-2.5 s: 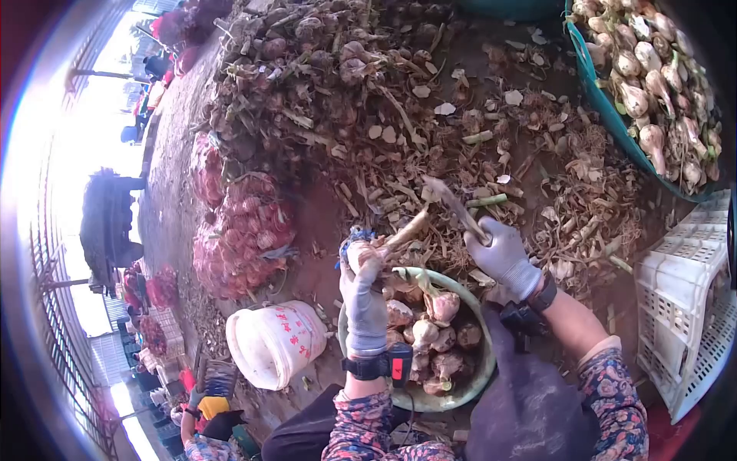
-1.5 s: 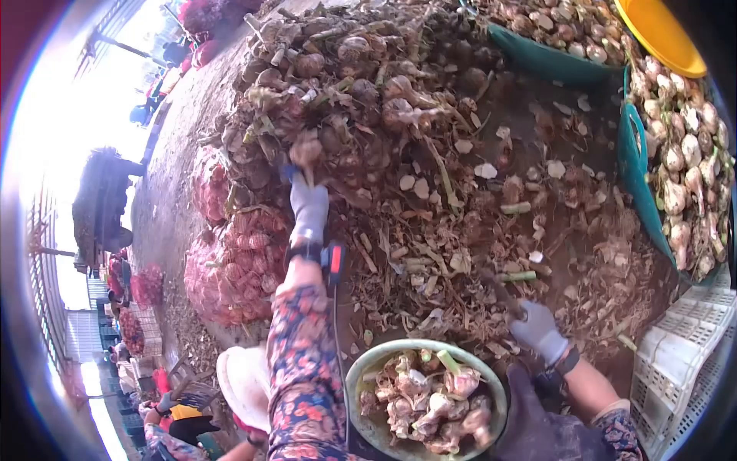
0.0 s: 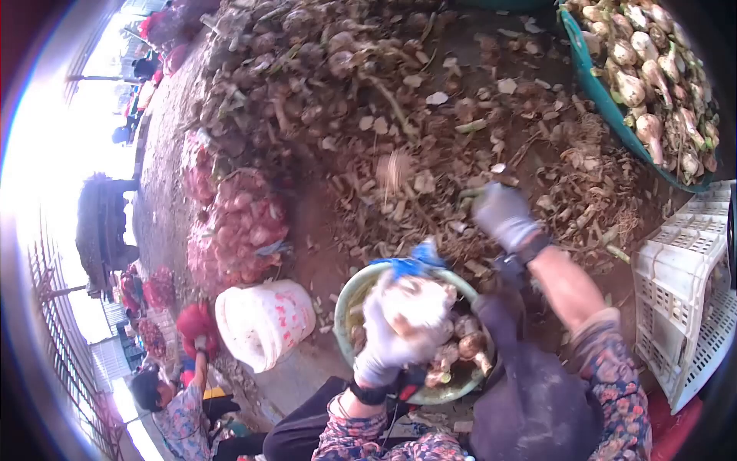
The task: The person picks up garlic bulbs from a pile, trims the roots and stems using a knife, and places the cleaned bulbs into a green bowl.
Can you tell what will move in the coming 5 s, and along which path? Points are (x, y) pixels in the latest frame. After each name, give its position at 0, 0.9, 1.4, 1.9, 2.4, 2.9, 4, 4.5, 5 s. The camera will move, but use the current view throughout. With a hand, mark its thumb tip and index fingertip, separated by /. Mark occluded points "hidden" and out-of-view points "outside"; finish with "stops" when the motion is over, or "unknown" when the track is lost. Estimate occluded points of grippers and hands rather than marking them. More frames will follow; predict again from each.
metal knife: hidden (457, 236) (471, 223) (416, 201) (384, 265) (476, 184) (455, 211) (393, 216) (409, 252)
garlic bulb: (415, 305) (386, 302) hidden hidden hidden hidden hidden hidden hidden
garlic bulb: hidden hidden hidden (372, 213) (390, 240) (396, 285) (408, 290) (408, 290) hidden
garlic bulb: hidden hidden hidden hidden (355, 163) (355, 163) (354, 163) (387, 205) (399, 239)
left hand: (419, 296)/(403, 267) (378, 311)/(387, 279) (314, 136)/(289, 144) (367, 247)/(374, 220) (408, 259)/(406, 237) (423, 294)/(403, 259) (364, 165)/(337, 158) (396, 223)/(390, 196) (413, 261)/(396, 229)
right hand: (476, 202)/(486, 202) (459, 242)/(466, 240) (482, 244)/(494, 242) (430, 214)/(441, 209) (432, 268)/(439, 250) (493, 204)/(496, 204) (470, 236)/(480, 238) (436, 229)/(448, 218) (440, 250)/(450, 234)

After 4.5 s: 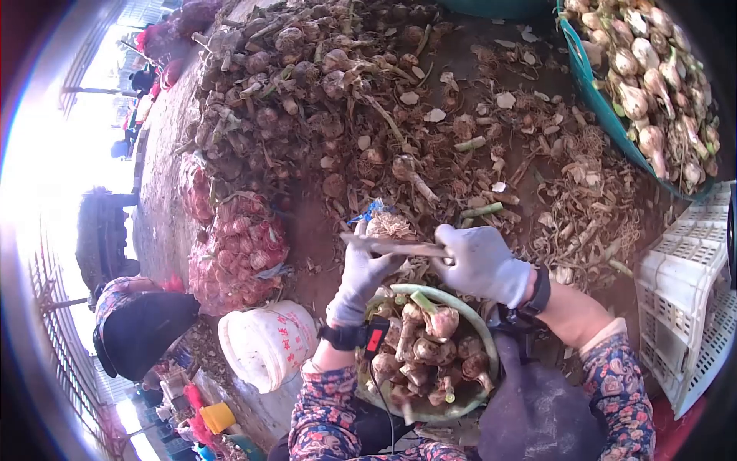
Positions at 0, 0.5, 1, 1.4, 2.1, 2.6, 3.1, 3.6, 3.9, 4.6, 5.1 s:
metal knife: (394, 247) (411, 280) (452, 230) (398, 308) (473, 214) (415, 200) (483, 232) (465, 231) (427, 272) (471, 227) (484, 223)
garlic bulb: (387, 234) (400, 267) (394, 284) (391, 281) (385, 286) (384, 268) (440, 407) hidden hidden hidden hidden
garlic bulb: (403, 168) (403, 168) (403, 168) (403, 168) (403, 168) (403, 168) (403, 168) (420, 217) (423, 252) (427, 292) (406, 277)
left hand: (397, 253)/(389, 224) (415, 290)/(397, 258) (417, 301)/(394, 267) (414, 294)/(387, 271) (387, 313)/(395, 284) (365, 282)/(382, 267) (401, 213)/(371, 200) (431, 233)/(433, 221) (441, 273)/(443, 268) (438, 315)/(436, 281) (422, 288)/(412, 264)
right hand: (437, 258)/(450, 247) (442, 278)/(452, 260) (482, 248)/(490, 248) (447, 301)/(453, 281) (490, 239)/(497, 237) (452, 259)/(459, 251) (494, 259)/(504, 260) (481, 247)/(489, 239) (464, 283)/(476, 261) (500, 246)/(511, 246) (498, 242)/(508, 242)

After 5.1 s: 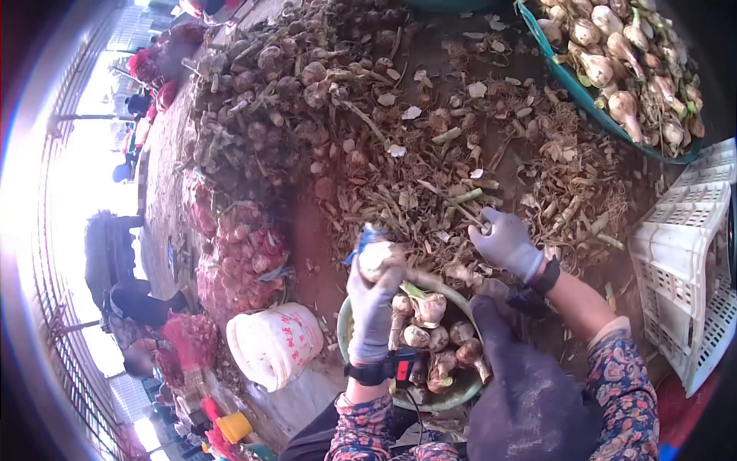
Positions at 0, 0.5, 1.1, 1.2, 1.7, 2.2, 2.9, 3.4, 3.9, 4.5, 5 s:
metal knife: (458, 207) (415, 241) (453, 225) (454, 216) (369, 247) (396, 265) (414, 223) (377, 237) (460, 217) (402, 185) (417, 228)
garlic bulb: (381, 260) (343, 272) hidden hidden hidden hidden hidden hidden hidden hidden hidden
garlic bulb: (325, 188) (325, 188) (329, 182) (337, 184) (372, 231) (381, 250) (355, 261) (367, 256) hidden hidden hidden
garlic bulb: hidden hidden (356, 160) (356, 160) (356, 160) (356, 160) (356, 160) (356, 160) (356, 160) (376, 219) (392, 239)
left hand: (395, 269)/(385, 248) (350, 279)/(357, 273) (340, 193)/(316, 178) (346, 196)/(324, 181) (386, 247)/(373, 219) (406, 270)/(396, 257) (328, 259)/(349, 248) (339, 254)/(370, 240) (358, 198)/(332, 181) (377, 218)/(379, 213) (400, 261)/(392, 232)
right hand: (474, 224)/(485, 223) (438, 254)/(447, 249) (465, 243)/(476, 242) (463, 237)/(474, 237) (413, 251)/(422, 238) (423, 252)/(431, 241) (432, 247)/(444, 245) (419, 247)/(427, 238) (471, 238)/(483, 239) (426, 208)/(436, 208) (438, 251)/(446, 249)

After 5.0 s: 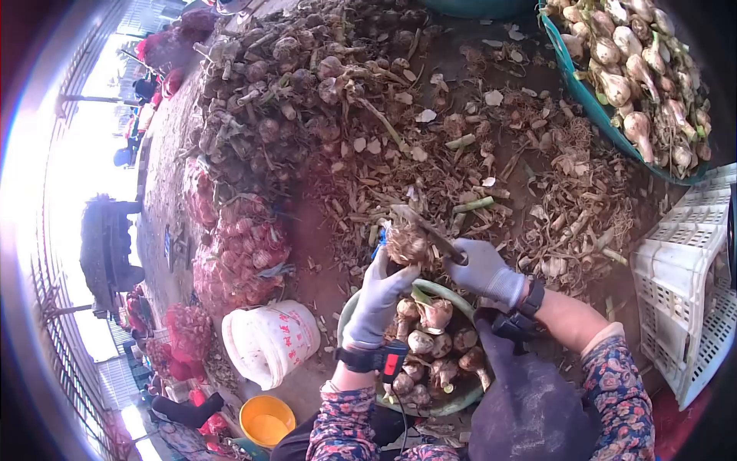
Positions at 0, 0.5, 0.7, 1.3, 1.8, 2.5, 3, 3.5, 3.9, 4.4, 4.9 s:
metal knife: (430, 233) (398, 275) (400, 277) (470, 205) (471, 235) (378, 277) (484, 210) (399, 226) (457, 238) (469, 229) (462, 249)
garlic bulb: (405, 243) (402, 253) (403, 259) (389, 334) hidden hidden hidden hidden hidden hidden hidden
garlic bulb: hidden hidden hidden hidden hidden (382, 261) (399, 291) (382, 268) (394, 375) hidden hidden
small garlic bulb: hidden hidden hidden hidden hidden hidden hidden hidden hidden (344, 198) (253, 310)
left hand: (413, 266)/(405, 235) (419, 276)/(407, 247) (422, 280)/(407, 251) (384, 348)/(388, 304) (326, 191)/(309, 200) (389, 259)/(380, 240) (416, 298)/(408, 274) (366, 259)/(375, 251) (352, 250)/(340, 236) (341, 197)/(340, 191) (241, 308)/(252, 301)
right hand: (450, 258)/(457, 255) (446, 280)/(451, 263) (442, 283)/(448, 264) (485, 230)/(498, 230) (483, 254)/(496, 249) (423, 275)/(429, 258) (476, 215)/(483, 219) (420, 246)/(430, 244) (471, 260)/(482, 261) (480, 253)/(491, 253) (473, 271)/(480, 268)

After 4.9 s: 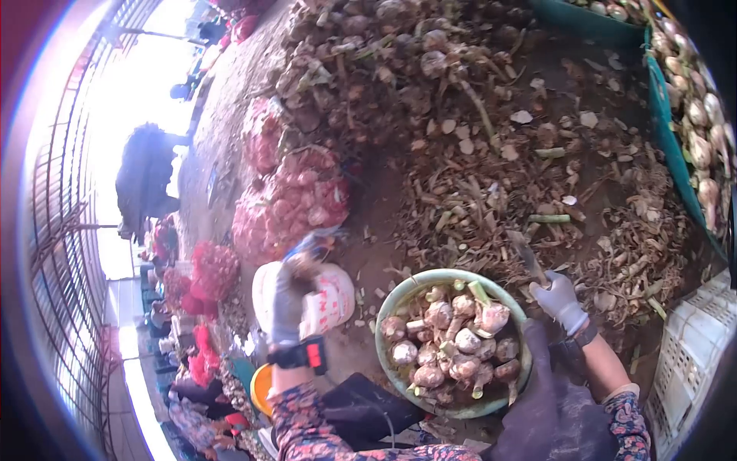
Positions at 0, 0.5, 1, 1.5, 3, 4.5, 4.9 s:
metal knife: (529, 259) (540, 252) (545, 252) (536, 252) (464, 282) (477, 266) (519, 225)
garlic bulb: hidden hidden hidden (342, 224) (460, 263) (466, 264) (471, 284)
left hand: (292, 264)/(305, 260) (397, 151)/(378, 151) (417, 145)/(402, 147) (349, 238)/(342, 213) (475, 281)/(467, 267) (479, 274)/(471, 260) (492, 292)/(478, 272)
right hand: (535, 284)/(540, 283) (542, 277)/(549, 278) (548, 272)/(556, 276) (539, 278)/(543, 280) (494, 278)/(503, 264) (514, 284)/(525, 273) (541, 245)/(546, 239)

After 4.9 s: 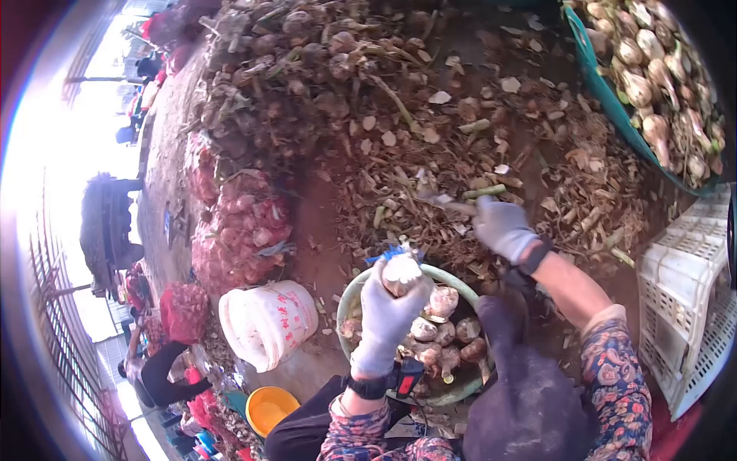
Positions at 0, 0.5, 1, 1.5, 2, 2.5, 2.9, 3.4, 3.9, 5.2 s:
metal knife: (449, 205) (480, 222) (449, 189) (402, 265) (486, 204) (433, 247) (482, 218) (460, 185) (598, 180) (483, 250)
garlic bulb: hidden (326, 140) (366, 184) (391, 244) (376, 261) (362, 284) hidden hidden hidden hidden
garlic bulb: hidden hidden hidden hidden hidden hidden hidden (392, 224) (513, 260) (467, 270)
left hand: (422, 279)/(406, 262) (342, 144)/(327, 147) (368, 198)/(370, 174) (417, 257)/(397, 227) (391, 272)/(388, 243) (390, 290)/(385, 262) (343, 106)/(320, 90) (340, 180)/(383, 180) (451, 234)/(444, 207) (480, 284)/(480, 273)
right hand: (476, 220)/(480, 213) (490, 243)/(502, 243) (466, 212)/(476, 212) (442, 263)/(450, 244) (499, 229)/(507, 233) (455, 260)/(464, 256) (493, 242)/(504, 245) (468, 217)/(474, 220) (570, 207)/(566, 215) (517, 249)/(524, 242)

